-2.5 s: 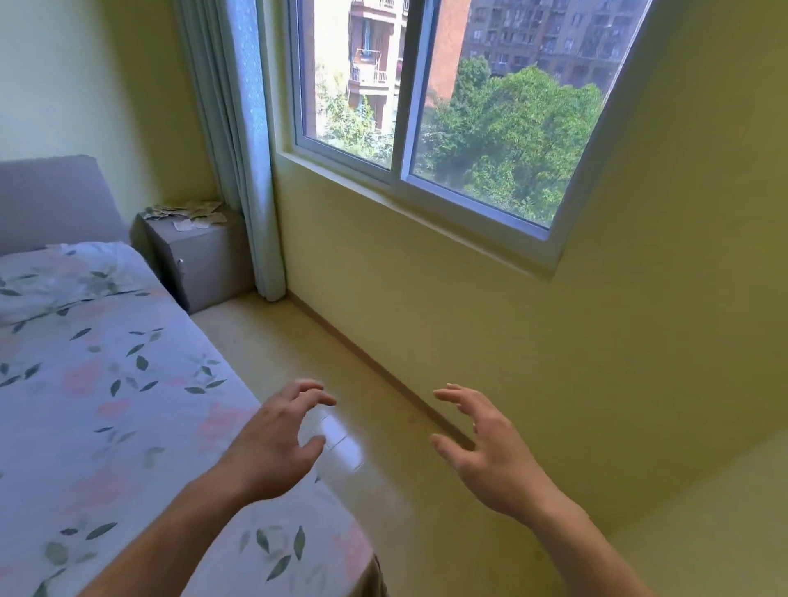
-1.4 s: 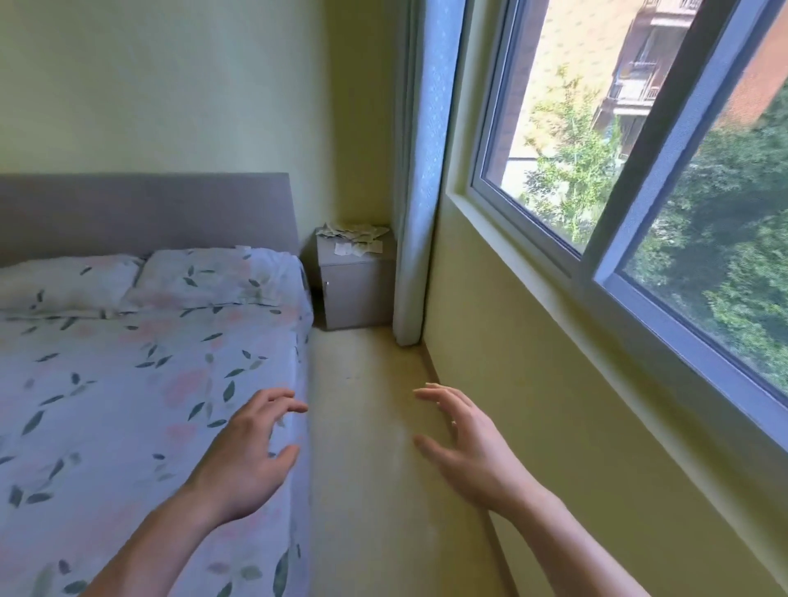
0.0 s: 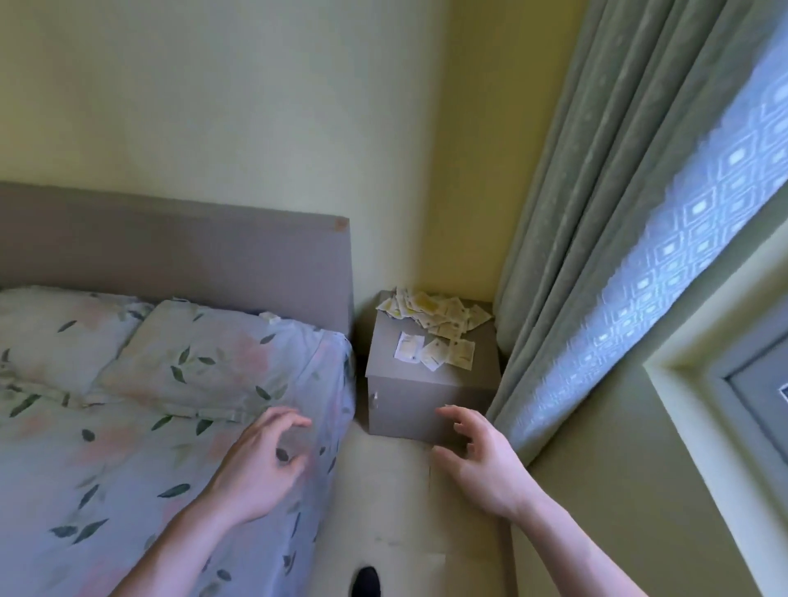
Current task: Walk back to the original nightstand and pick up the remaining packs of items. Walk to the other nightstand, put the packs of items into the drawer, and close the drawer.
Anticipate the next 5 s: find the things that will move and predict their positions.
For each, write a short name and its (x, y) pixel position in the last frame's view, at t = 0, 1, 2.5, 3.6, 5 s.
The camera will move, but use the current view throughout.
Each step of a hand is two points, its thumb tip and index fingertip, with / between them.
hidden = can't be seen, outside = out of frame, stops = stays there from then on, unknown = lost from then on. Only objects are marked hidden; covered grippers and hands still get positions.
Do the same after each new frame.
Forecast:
bunch of white sachets: (420, 351) (420, 351) (413, 350) (414, 350) (400, 347)
bunch of white and yellow sachets: (461, 353) (461, 353) (428, 300) (449, 314) (449, 336)
left hand: (305, 455)/(313, 428) (424, 322)/(419, 320) (410, 351)/(397, 340) (409, 350)/(402, 345) (391, 347)/(392, 342)
right hand: (438, 449)/(436, 410) (467, 314)/(475, 312) (431, 303)/(435, 301) (447, 313)/(455, 312) (452, 339)/(454, 329)

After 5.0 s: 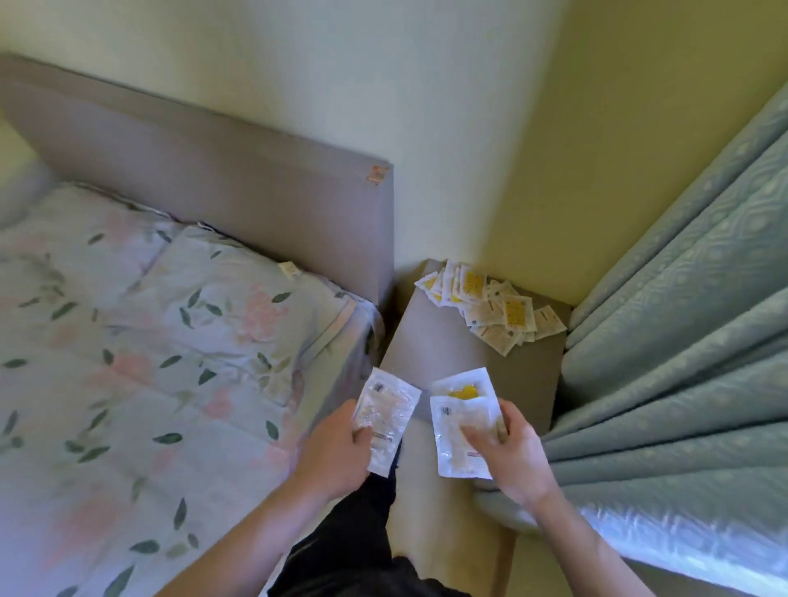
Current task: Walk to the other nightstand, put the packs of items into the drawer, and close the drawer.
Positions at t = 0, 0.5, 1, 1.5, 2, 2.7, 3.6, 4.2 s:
bunch of white sachets: (385, 418) outside outside hidden hidden hidden hidden hidden
bunch of white and yellow sachets: (465, 422) (315, 586) outside hidden hidden hidden hidden hidden
left hand: (364, 429)/(372, 414) outside outside unknown
right hand: (467, 432)/(476, 412) outside/(324, 563) outside unknown

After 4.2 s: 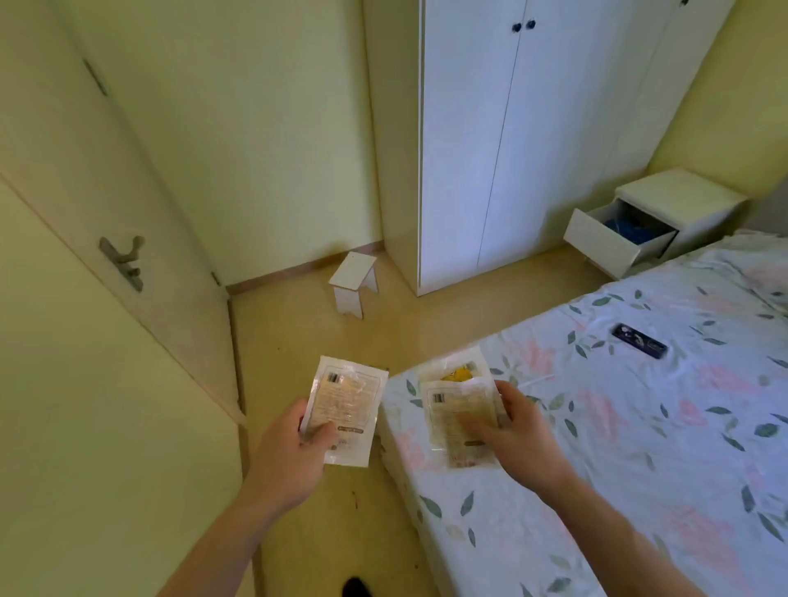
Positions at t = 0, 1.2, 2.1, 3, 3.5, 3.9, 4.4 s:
bunch of white sachets: (345, 410) (317, 179) (462, 130) (566, 117) (603, 131) (628, 148) (620, 191)
bunch of white and yellow sachets: (462, 409) (367, 186) (483, 150) (594, 115) (644, 127) (679, 143) (663, 178)
left hand: (333, 421)/(337, 401) (312, 188)/(318, 179) (459, 138)/(464, 137) (560, 127)/(565, 125) (595, 139)/(598, 139) (619, 154)/(620, 156) (613, 196)/(612, 198)
right hand: (466, 419)/(470, 393) (369, 192)/(376, 186) (487, 167)/(494, 167) (596, 134)/(599, 138) (644, 147)/(645, 152) (674, 163)/(676, 167) (658, 197)/(659, 199)

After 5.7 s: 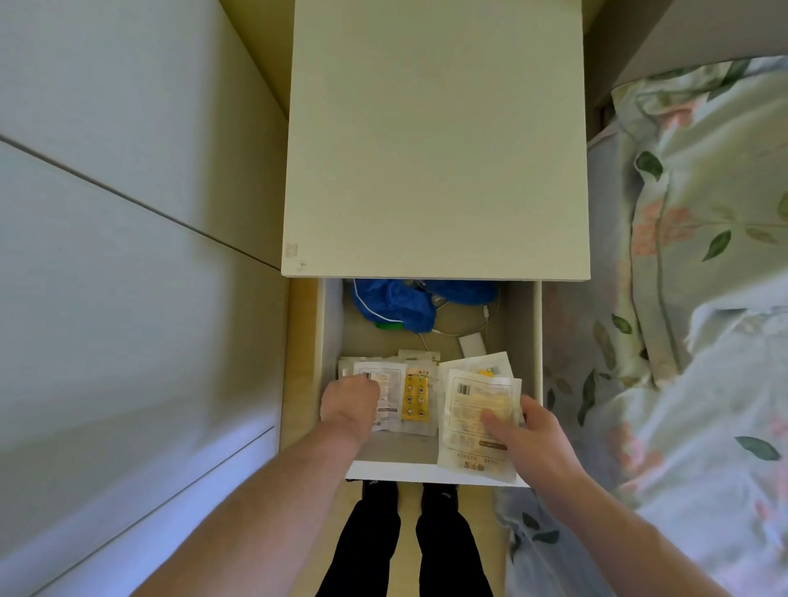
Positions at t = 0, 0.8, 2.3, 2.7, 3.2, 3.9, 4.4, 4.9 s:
bunch of white sachets: (379, 391) (359, 394) hidden hidden hidden hidden hidden hidden
bunch of white and yellow sachets: (478, 416) (417, 399) hidden hidden hidden hidden hidden hidden
right hand: (483, 413)/(484, 400) (423, 399)/(433, 393) unknown

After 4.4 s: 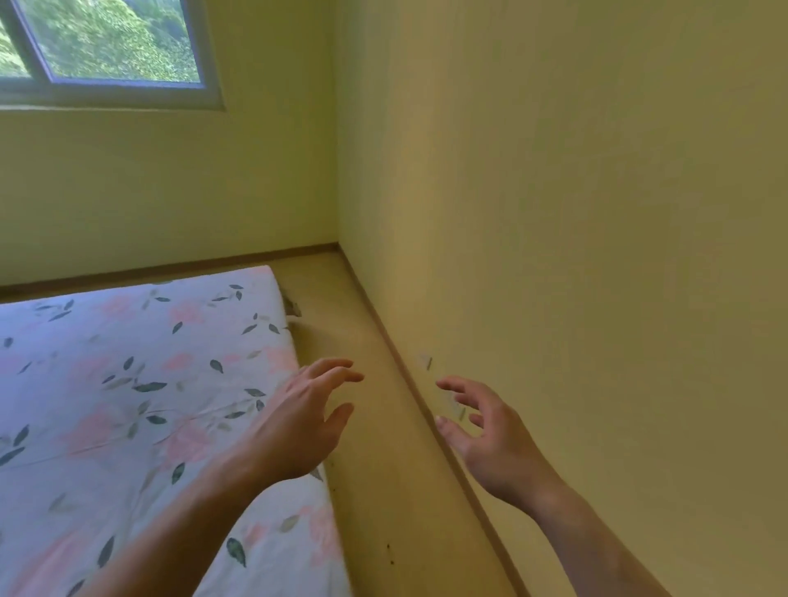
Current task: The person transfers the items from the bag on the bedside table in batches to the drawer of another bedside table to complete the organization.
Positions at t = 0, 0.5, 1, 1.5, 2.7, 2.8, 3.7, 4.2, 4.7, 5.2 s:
left hand: (357, 400)/(366, 370) (352, 326)/(344, 298) (288, 228)/(279, 208) (295, 164)/(289, 150) (219, 104)/(212, 96) (214, 102)/(207, 94) (62, 89)/(45, 80) outside outside outside
right hand: (440, 414)/(437, 379) (440, 302)/(427, 274) (351, 211)/(342, 191) (336, 155)/(329, 142) (245, 98)/(236, 90) (239, 97)/(230, 88) (81, 77)/(63, 69) outside outside outside

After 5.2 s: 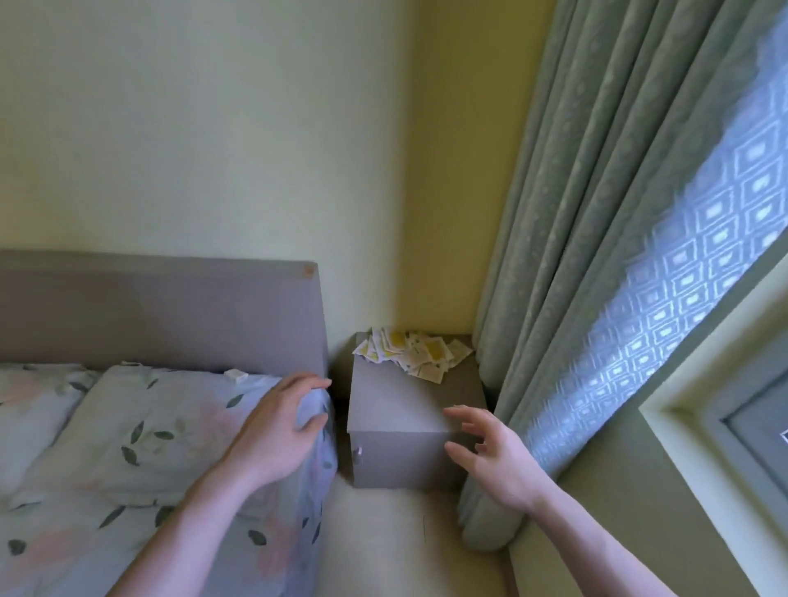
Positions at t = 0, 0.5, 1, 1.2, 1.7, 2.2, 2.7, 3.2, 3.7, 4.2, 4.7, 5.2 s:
bunch of yellow patterned sachets: (395, 340) (395, 340) (395, 340) (395, 340) (397, 338) (396, 339) (384, 351) (380, 356) (373, 361) (370, 353) (375, 352) (321, 457)
bunch of yellow patterned sachets: (435, 351) (435, 351) (435, 351) (435, 351) (435, 349) (435, 344) (426, 344) (424, 349) (405, 367) (420, 354) (429, 343) (380, 397)
left hand: (323, 412)/(332, 383) (384, 329)/(386, 319) (391, 327)/(387, 326) (395, 331)/(382, 333) (401, 338)/(383, 341) (391, 335)/(388, 339) (378, 348)/(376, 349) (374, 353)/(374, 352) (367, 358)/(366, 358) (361, 351)/(358, 349) (368, 354)/(365, 351) (312, 472)/(306, 468)
right hand: (448, 445)/(444, 410) (440, 340)/(440, 328) (440, 333)/(442, 327) (435, 340)/(442, 334) (430, 355)/(442, 345) (437, 341)/(438, 344) (428, 342)/(434, 335) (424, 345)/(426, 340) (409, 361)/(408, 356) (417, 353)/(423, 351) (424, 345)/(427, 342) (384, 408)/(380, 400)

